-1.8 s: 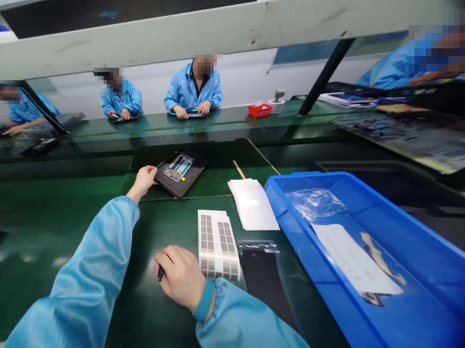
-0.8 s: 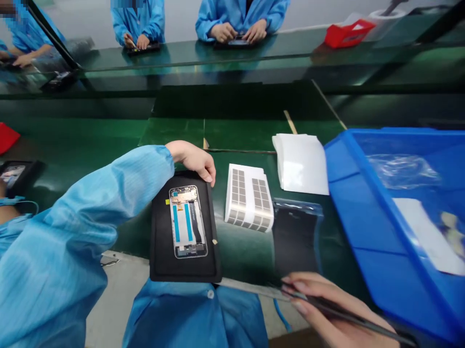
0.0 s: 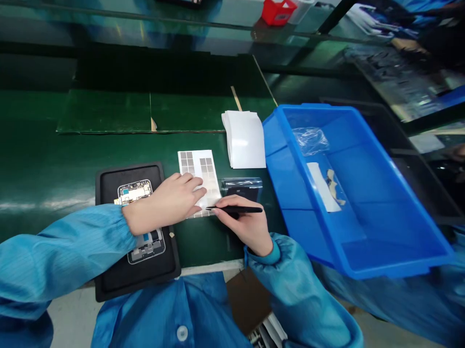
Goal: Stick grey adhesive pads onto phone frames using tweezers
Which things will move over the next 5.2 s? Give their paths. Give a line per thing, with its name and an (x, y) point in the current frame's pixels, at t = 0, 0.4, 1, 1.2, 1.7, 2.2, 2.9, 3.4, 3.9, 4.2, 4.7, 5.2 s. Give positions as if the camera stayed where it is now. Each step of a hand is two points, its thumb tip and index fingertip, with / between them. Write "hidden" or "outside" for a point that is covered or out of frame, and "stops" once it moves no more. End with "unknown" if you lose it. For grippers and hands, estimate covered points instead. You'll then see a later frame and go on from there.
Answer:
black tweezers: (235, 209) (236, 211) (236, 210) (236, 211) (235, 211) (253, 222) (225, 231) (211, 220) (159, 192) (159, 196) stops
small grey adhesive pad: hidden hidden hidden hidden (207, 211) (205, 221) (180, 230) (169, 223) (128, 204) stops
right hand: (215, 208)/(218, 207) (216, 210)/(218, 209) (215, 210)/(218, 208) (215, 210)/(217, 209) (215, 210)/(216, 209) (223, 220)/(226, 216) (197, 231)/(198, 226) (186, 219)/(188, 217) (139, 196)/(142, 196) (142, 199)/(143, 199) stops

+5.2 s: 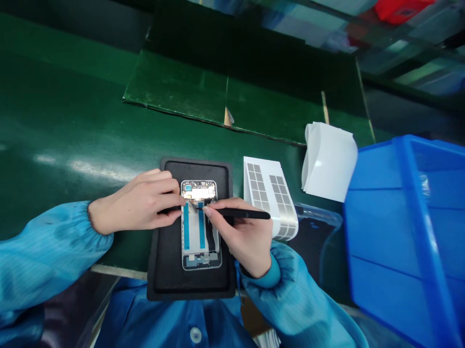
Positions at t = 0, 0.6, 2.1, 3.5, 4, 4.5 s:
black tweezers: (235, 213) (233, 213) (238, 210) (207, 209) (205, 207) (218, 200)
left hand: (180, 209)/(183, 205) (181, 216)/(189, 207) (176, 203)/(170, 197) (214, 146)/(212, 144) stops
right hand: (208, 206)/(210, 207) (207, 207)/(209, 208) (212, 203)/(215, 203) (198, 207)/(192, 208) (195, 207)/(193, 208) (211, 196)/(205, 188)

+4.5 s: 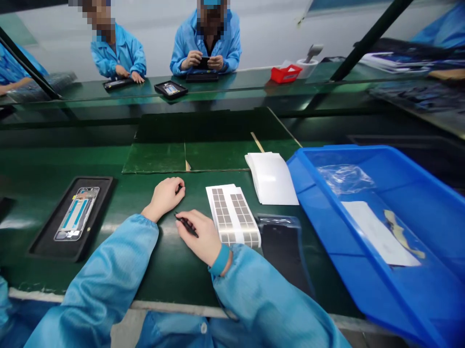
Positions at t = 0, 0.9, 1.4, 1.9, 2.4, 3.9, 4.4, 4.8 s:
black tweezers: (187, 224) (193, 219) (195, 219) (193, 218) (194, 220) (194, 218) (193, 222) (193, 222)
right hand: (181, 222)/(176, 217) (188, 218)/(183, 213) stops

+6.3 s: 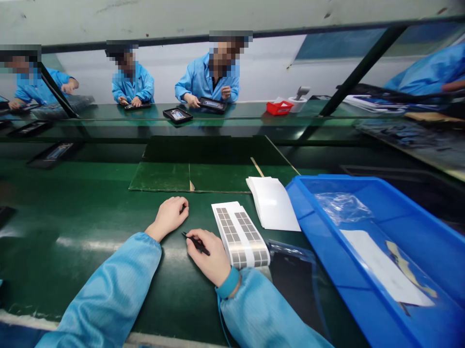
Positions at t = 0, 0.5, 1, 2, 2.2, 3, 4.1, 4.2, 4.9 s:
black tray with phone frame: hidden (232, 146) (232, 146) (165, 241) (149, 263) (172, 277) stops
black tweezers: (196, 244) (196, 244) (194, 245) (186, 320) outside (278, 264) (275, 268) (275, 268) (296, 278)
small grey adhesive pad: hidden hidden hidden hidden hidden hidden (243, 269) (243, 269) (248, 277)
left hand: (185, 209)/(187, 210) (185, 210)/(186, 210) (206, 172)/(204, 173) unknown
right hand: (191, 242)/(186, 239) (190, 242)/(186, 240) (186, 242)/(188, 244) (169, 318)/(164, 311) outside (259, 263)/(260, 260) (258, 268)/(257, 263) (257, 267)/(257, 264) (267, 275)/(271, 273)

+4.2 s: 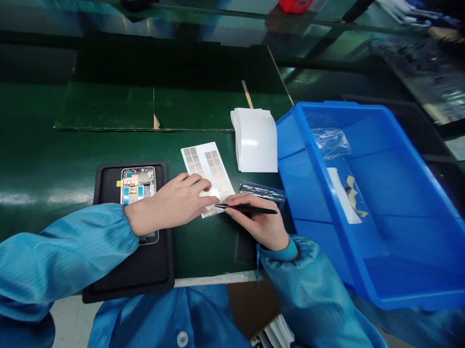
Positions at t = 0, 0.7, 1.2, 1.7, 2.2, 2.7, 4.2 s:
black tweezers: (246, 208) (271, 222) (237, 243) (219, 232) (167, 192) (158, 188) (158, 192)
small grey adhesive pad: (212, 210) (215, 222) (183, 238) (173, 230) (136, 202) (129, 196) (131, 197)
left hand: (206, 205)/(216, 199) (204, 206)/(214, 201) (180, 231)/(183, 236) (153, 208)/(159, 204) (121, 175)/(125, 167) (112, 179)/(118, 167) (111, 180)/(118, 169)
right hand: (227, 209)/(227, 205) (237, 221)/(242, 217) (206, 241)/(210, 236) (192, 228)/(196, 227) (143, 195)/(154, 195) (137, 192)/(143, 192) (139, 193)/(143, 193)

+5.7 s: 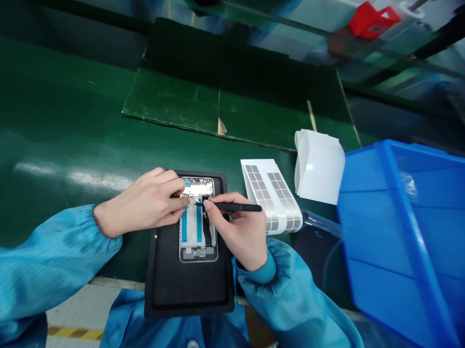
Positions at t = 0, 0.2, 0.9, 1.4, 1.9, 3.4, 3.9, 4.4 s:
black tweezers: (231, 206) (233, 206) (237, 203) (244, 204) outside (418, 318) (415, 315) (412, 312)
left hand: (183, 206)/(183, 204) (183, 207)/(190, 201) (182, 214)/(189, 205) (182, 213)/(191, 203) (182, 216)/(185, 206) (342, 254)/(330, 248) (343, 255)/(331, 249) (340, 253)/(326, 246)
right hand: (207, 202)/(209, 203) (209, 201)/(211, 201) (211, 199)/(215, 198) (217, 200)/(220, 199) (347, 318)/(346, 306) (382, 290)/(392, 288) (378, 286)/(389, 285) (373, 281)/(385, 284)

